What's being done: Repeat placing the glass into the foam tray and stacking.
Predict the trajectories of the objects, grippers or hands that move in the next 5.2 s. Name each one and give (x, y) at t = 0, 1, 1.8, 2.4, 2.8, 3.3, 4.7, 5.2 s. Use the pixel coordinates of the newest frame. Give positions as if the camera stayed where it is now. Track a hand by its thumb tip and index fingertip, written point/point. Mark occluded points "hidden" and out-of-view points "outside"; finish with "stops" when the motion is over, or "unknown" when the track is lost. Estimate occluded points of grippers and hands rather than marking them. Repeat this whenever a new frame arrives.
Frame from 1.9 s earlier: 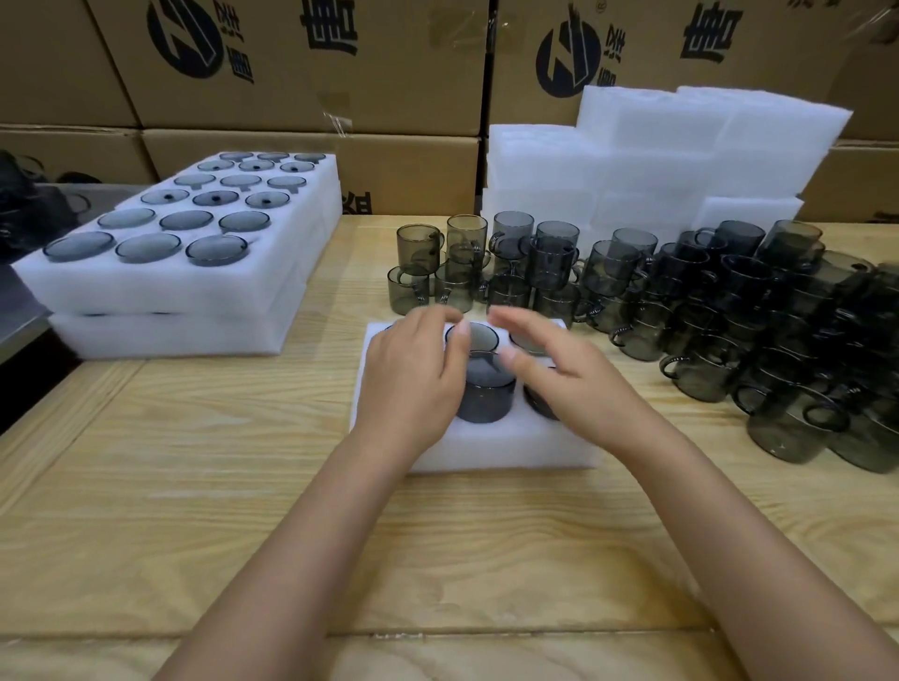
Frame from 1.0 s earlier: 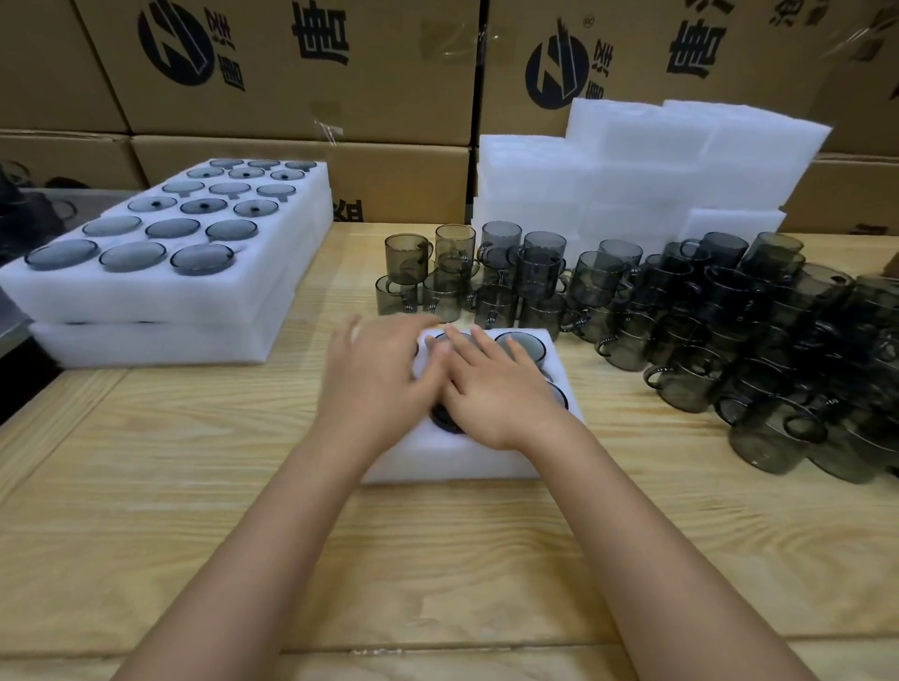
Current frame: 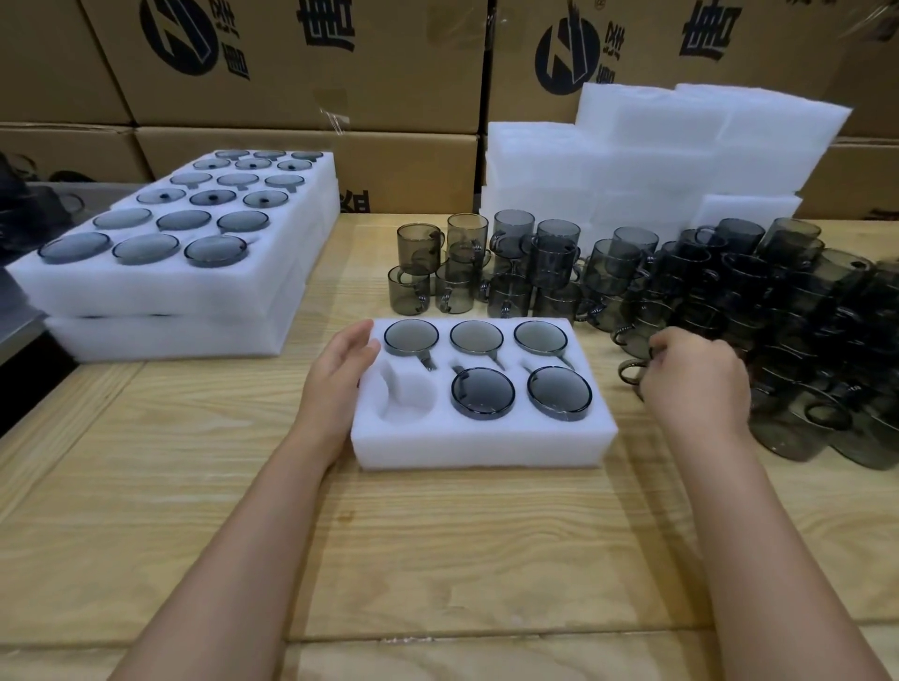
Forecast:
white foam tray: (480, 396) (474, 395) (489, 398) (488, 400) (488, 400) (488, 400) (425, 194) (387, 164)
smoked glass mug: (482, 392) (482, 392) (482, 392) (482, 392) (482, 392) (482, 392) (426, 167) (374, 144)
smoked glass mug: (667, 376) (501, 312) (404, 374) (408, 384) (415, 409) (428, 401) (335, 159) (337, 154)
left hand: (374, 346)/(374, 321) (378, 337)/(388, 315) (390, 341)/(392, 311) (372, 260)/(407, 251) (443, 320)/(457, 305) (454, 333)/(443, 292) (267, 248)/(308, 242) (354, 327)/(370, 330)
right hand: (679, 368)/(665, 346) (479, 347)/(506, 263) (357, 394)/(410, 341) (405, 296)/(414, 283) (393, 384)/(396, 305) (444, 295)/(432, 307) (533, 190)/(523, 158) (427, 140)/(441, 141)

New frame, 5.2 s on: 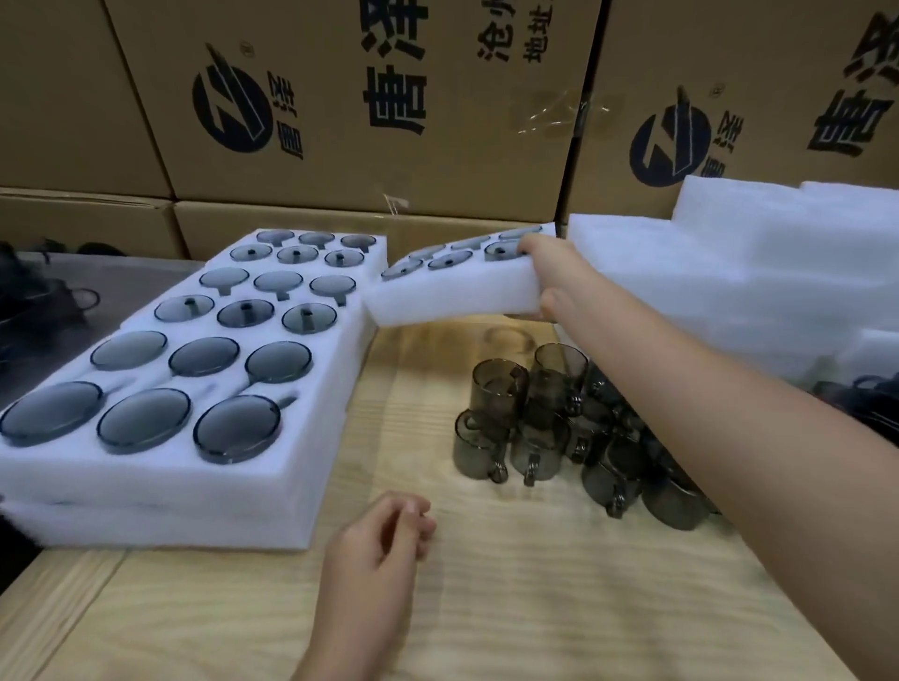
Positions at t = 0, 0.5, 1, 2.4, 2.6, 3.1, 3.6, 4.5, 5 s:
white foam tray: (461, 278) (461, 299) (447, 311) stops
smoked glass mug: (449, 260) (454, 283) (446, 302) stops
smoked glass mug: (402, 268) (413, 294) (402, 300) stops
white foam tray: (646, 256) (646, 256) (646, 256) (687, 254) (645, 535) outside outside outside outside
smoked glass mug: (873, 606) (873, 606) (873, 606) (873, 606) (873, 606) (873, 606) (894, 629) (843, 621) outside
left hand: (409, 505)/(431, 518) (424, 518)/(441, 506) (448, 531)/(454, 502) (420, 517)/(423, 497) (350, 561)/(379, 542) (436, 593)/(428, 532) (443, 604)/(442, 551) (490, 643)/(481, 572) (517, 613)/(510, 563)
right hand: (512, 251)/(523, 246) (508, 273)/(516, 276) (476, 309)/(498, 283) (708, 406)/(723, 382) outside outside (869, 630)/(848, 603) (764, 592)/(779, 595) (829, 546)/(865, 507)

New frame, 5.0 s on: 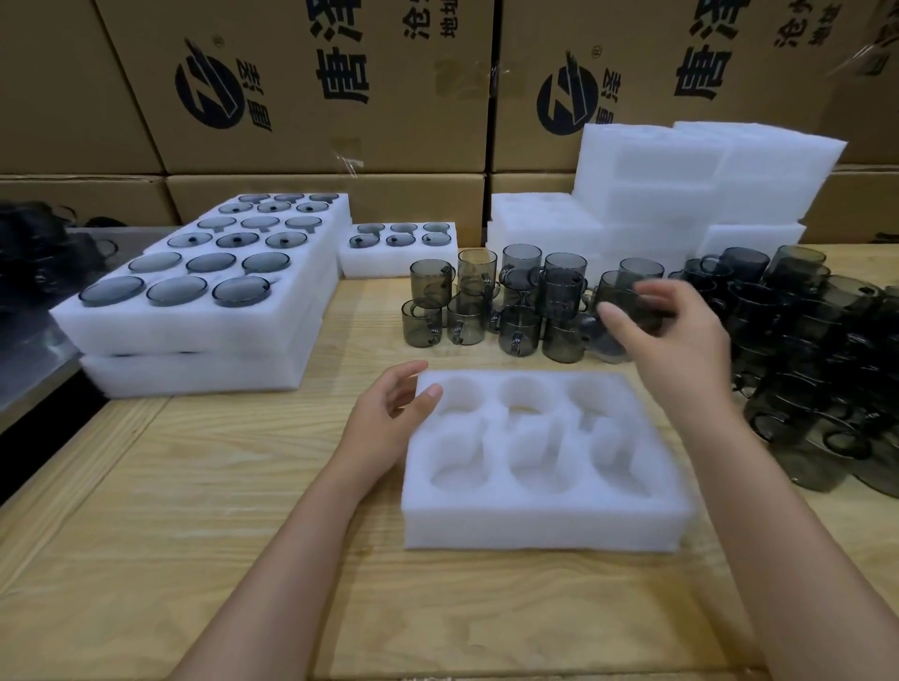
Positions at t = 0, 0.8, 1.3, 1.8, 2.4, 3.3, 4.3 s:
white foam tray: (541, 458) (542, 456) (554, 454) (554, 454) (528, 446) (508, 432) (513, 436)
smoked glass mug: (628, 316) (452, 383) (463, 394) (456, 383) (446, 368) stops
smoked glass mug: (560, 295) (560, 295) (560, 295) (560, 295) (560, 295) (552, 296) (512, 344)
left hand: (434, 387)/(430, 362) (428, 380)/(435, 365) (455, 374)/(465, 336) (486, 444)/(461, 349) (450, 440)/(433, 343) (426, 422)/(417, 346) (509, 352)/(501, 315)
right hand: (601, 304)/(629, 287) (428, 388)/(435, 342) (450, 350)/(448, 332) (440, 371)/(450, 358) (501, 324)/(501, 309) (573, 283)/(567, 284) (537, 362)/(536, 338)

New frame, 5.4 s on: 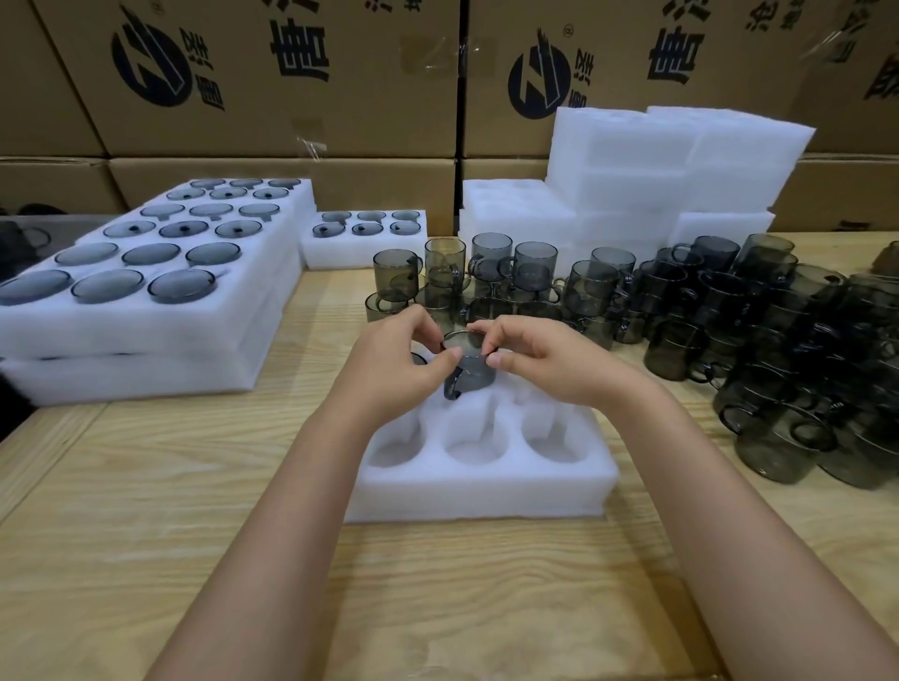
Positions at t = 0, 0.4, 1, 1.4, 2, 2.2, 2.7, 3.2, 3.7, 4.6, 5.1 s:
smoked glass mug: (589, 288) (589, 288) (589, 288) (589, 288) (587, 285) (584, 284) (566, 312) (544, 355) (538, 371) (548, 376) (548, 376)
left hand: (457, 349)/(439, 345) (449, 337)/(441, 347) (512, 375)/(478, 336) (360, 331)/(357, 318) (375, 380)/(367, 345) (376, 379)/(369, 346) (371, 377)/(367, 344) (367, 373)/(368, 345) (366, 330)/(376, 305) (487, 331)/(478, 302) (366, 376)/(359, 345)
right hand: (485, 360)/(482, 364) (479, 365)/(470, 363) (457, 362)/(472, 324) (459, 358)/(469, 327) (594, 280)/(608, 268) (598, 293)/(603, 283) (568, 294)/(578, 309) (517, 333)/(539, 305) (494, 354)/(521, 332) (555, 355)/(543, 327) (599, 351)/(606, 337)

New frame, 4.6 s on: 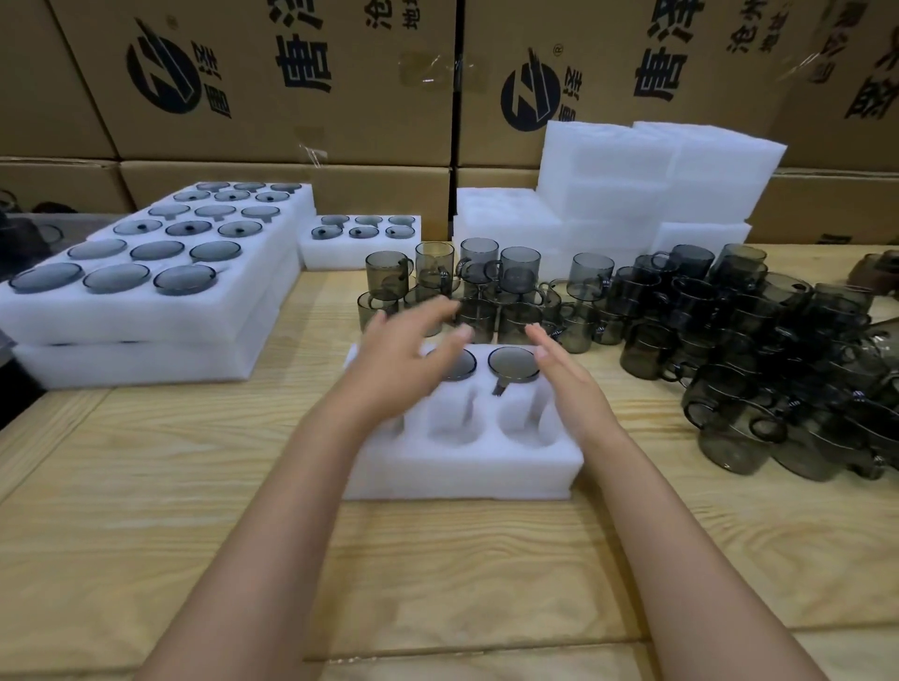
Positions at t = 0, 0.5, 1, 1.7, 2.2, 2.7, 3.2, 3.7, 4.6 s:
white foam tray: (452, 421) (447, 419) (448, 419) (448, 418) (446, 422) (446, 422) (446, 422) (446, 422) (434, 401)
smoked glass mug: (739, 435) (739, 435) (716, 426) (612, 415) (579, 374) (535, 405) (528, 411) (527, 406) (525, 398)
left hand: (464, 326)/(459, 300) (354, 368)/(349, 339) (354, 367)/(351, 340) (351, 366)/(352, 340) (394, 329)/(403, 293) (496, 400)/(519, 362) (501, 379)/(511, 387) (558, 374)/(555, 342) (542, 403)/(509, 403)
right hand: (530, 351)/(521, 325) (571, 348)/(580, 335) (713, 420)/(730, 413) (603, 423)/(606, 385) (556, 378)/(588, 323) (504, 418)/(527, 364) (495, 436)/(527, 379) (495, 409)/(504, 340) (677, 380)/(724, 362)

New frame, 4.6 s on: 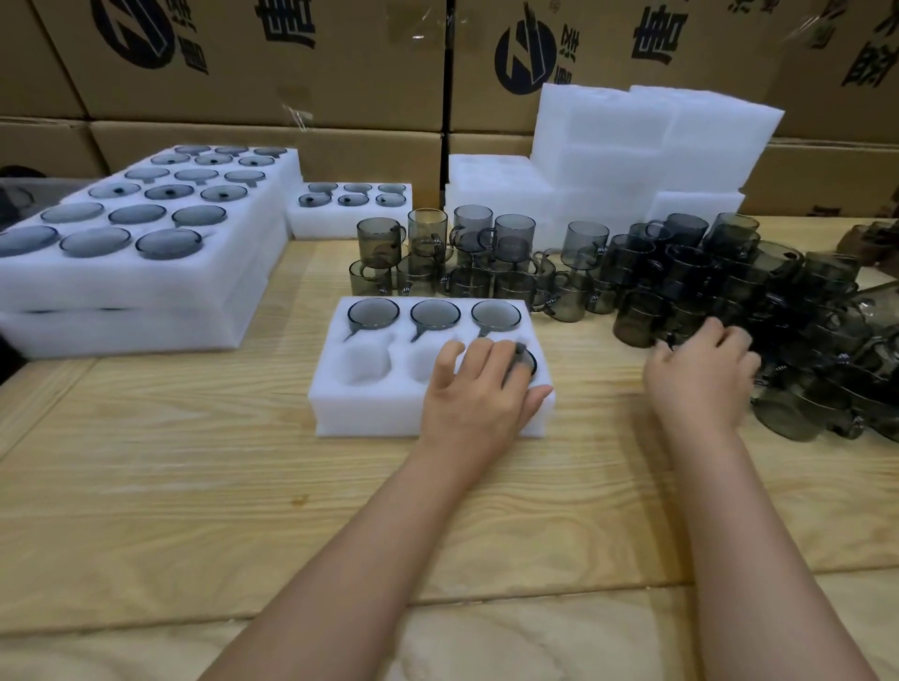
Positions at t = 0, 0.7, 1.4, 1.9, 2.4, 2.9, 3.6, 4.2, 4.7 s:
white foam tray: (430, 365) (430, 364) (438, 368) (471, 372) stops
smoked glass mug: (520, 364) (510, 361) (545, 361) stops
smoked glass mug: (698, 358) (591, 357) (583, 321) (467, 347) (467, 355) (465, 361) (462, 368) (471, 367) (471, 367)
smoked glass mug: (639, 317) (639, 317) (639, 317) (639, 317) (639, 317) (639, 317) (639, 317) (630, 318) (621, 349)
left hand: (538, 367)/(504, 368) (532, 363)/(495, 371) (337, 340)/(331, 312) (370, 351)/(368, 315) (371, 347)/(373, 315) (503, 311)/(503, 287) (332, 318)/(320, 301) (363, 334)/(358, 310) (363, 332)/(361, 312)
right hand: (669, 346)/(715, 328) (571, 355)/(584, 352) (556, 325)/(602, 284) (434, 350)/(467, 308) (426, 367)/(465, 322) (457, 352)/(452, 293) (459, 329)/(458, 310) (624, 297)/(650, 288) (617, 337)/(629, 362)

